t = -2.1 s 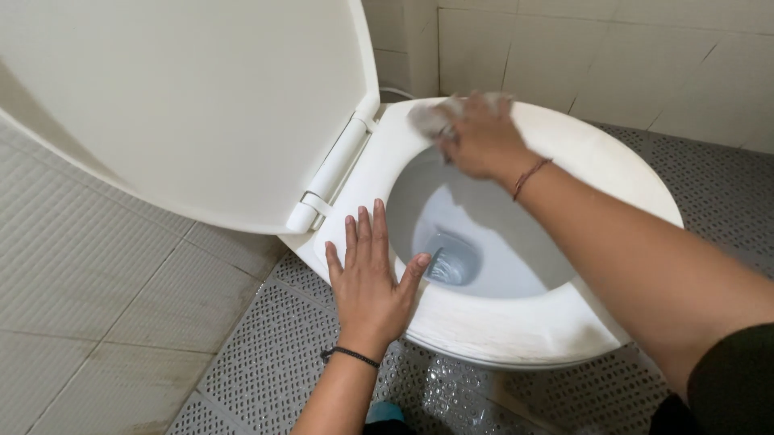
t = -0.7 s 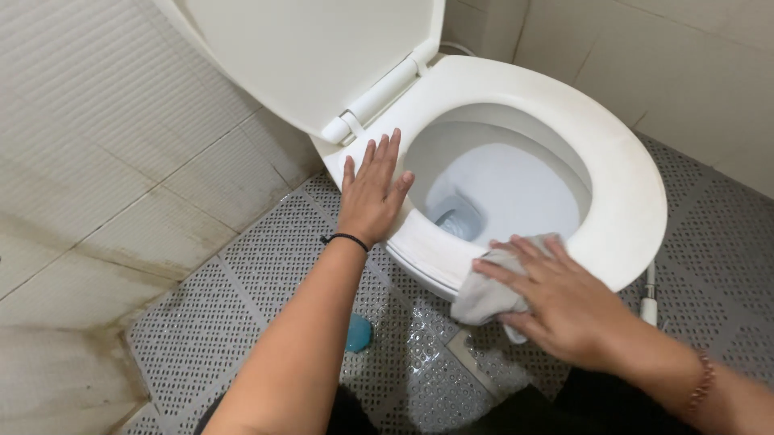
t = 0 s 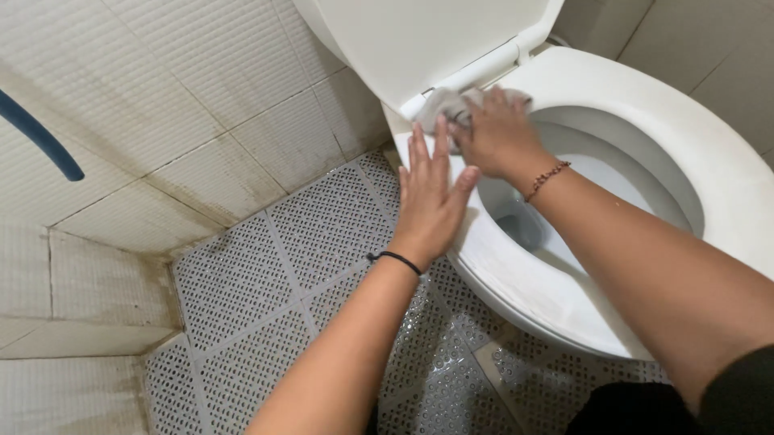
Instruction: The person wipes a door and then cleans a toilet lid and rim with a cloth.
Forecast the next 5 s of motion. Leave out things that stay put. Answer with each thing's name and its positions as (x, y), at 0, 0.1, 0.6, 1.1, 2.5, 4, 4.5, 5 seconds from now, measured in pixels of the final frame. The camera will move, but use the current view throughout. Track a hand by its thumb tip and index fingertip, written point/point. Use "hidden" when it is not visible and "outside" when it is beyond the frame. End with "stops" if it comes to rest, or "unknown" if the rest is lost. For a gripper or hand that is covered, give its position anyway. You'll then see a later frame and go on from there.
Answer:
light grey cleaning cloth: (462, 111) (449, 127) (492, 112) (560, 84) (695, 265) (463, 89) (432, 130) (578, 245)
left hand: (477, 171)/(438, 119) (510, 186)/(469, 128) (511, 202)/(474, 141) (516, 199)/(477, 145) (502, 193)/(473, 145) (445, 132)/(445, 76) (410, 89)/(428, 53) (437, 109)/(438, 75)
right hand: (447, 131)/(459, 101) (450, 147)/(451, 115) (488, 137)/(495, 94) (566, 102)/(581, 70) (696, 285)/(693, 261) (440, 105)/(468, 76) (417, 147)/(442, 128) (562, 244)/(559, 244)

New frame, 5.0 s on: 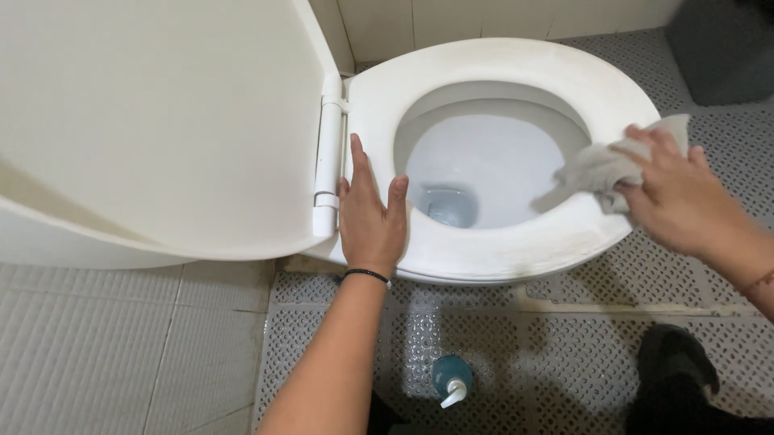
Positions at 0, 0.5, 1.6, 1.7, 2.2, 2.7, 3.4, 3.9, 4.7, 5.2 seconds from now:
light grey cleaning cloth: (614, 166) (542, 75) (497, 237) (517, 215) (588, 175) (571, 81) (628, 178) (683, 158) (566, 281) (589, 264)
left hand: (406, 177)/(352, 141) (418, 179)/(359, 140) (418, 170)/(353, 143) (418, 167)/(353, 142) (433, 178)/(366, 149) (423, 188)/(360, 148) (440, 184)/(379, 148) (445, 179)/(390, 139) (453, 180)/(393, 140) (444, 178)/(382, 142)
right hand: (606, 178)/(588, 177) (535, 102)/(549, 52) (496, 265)/(471, 218) (526, 241)/(488, 206) (583, 194)/(565, 187) (574, 101)/(568, 62) (619, 212)/(595, 172) (660, 187)/(645, 153) (597, 312)/(546, 268) (602, 292)/(565, 249)

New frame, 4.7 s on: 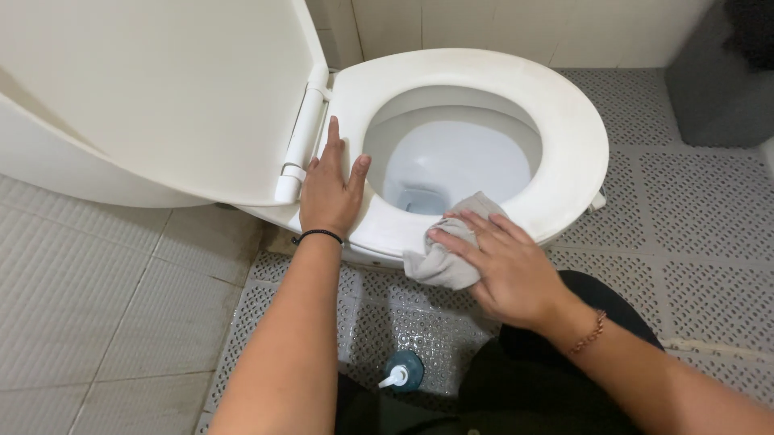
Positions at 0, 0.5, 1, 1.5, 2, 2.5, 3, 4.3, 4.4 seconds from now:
light grey cleaning cloth: (452, 245) (471, 232) (479, 225) (478, 220) (482, 232) (481, 231) (471, 237) (558, 150) (546, 157)
right hand: (474, 274)/(436, 232) (476, 255)/(455, 219) (490, 240)/(462, 207) (479, 253)/(458, 213) (498, 258)/(468, 218) (485, 255)/(464, 217) (475, 269)/(454, 225) (540, 175)/(540, 142) (530, 181)/(534, 144)

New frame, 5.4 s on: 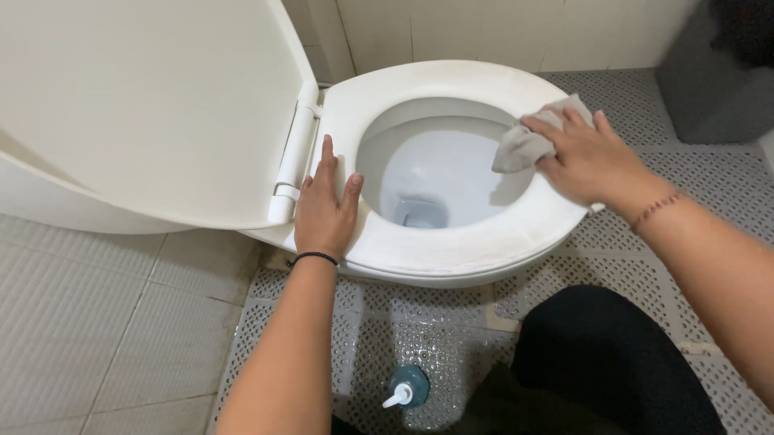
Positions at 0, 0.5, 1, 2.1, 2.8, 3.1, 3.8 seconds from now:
light grey cleaning cloth: (536, 137) (354, 108) (526, 118) (346, 91) (373, 51) (397, 72) (482, 40)
left hand: (364, 171)/(326, 136) (366, 174)/(327, 133) (356, 168)/(317, 133) (292, 151)/(266, 115) (328, 154)/(293, 121) (335, 157)/(301, 123) (342, 159)/(309, 126)
right hand: (532, 157)/(521, 123) (352, 130)/(337, 104) (532, 131)/(515, 115) (359, 102)/(334, 75) (370, 67)/(386, 49) (400, 89)/(391, 53) (479, 51)/(497, 25)

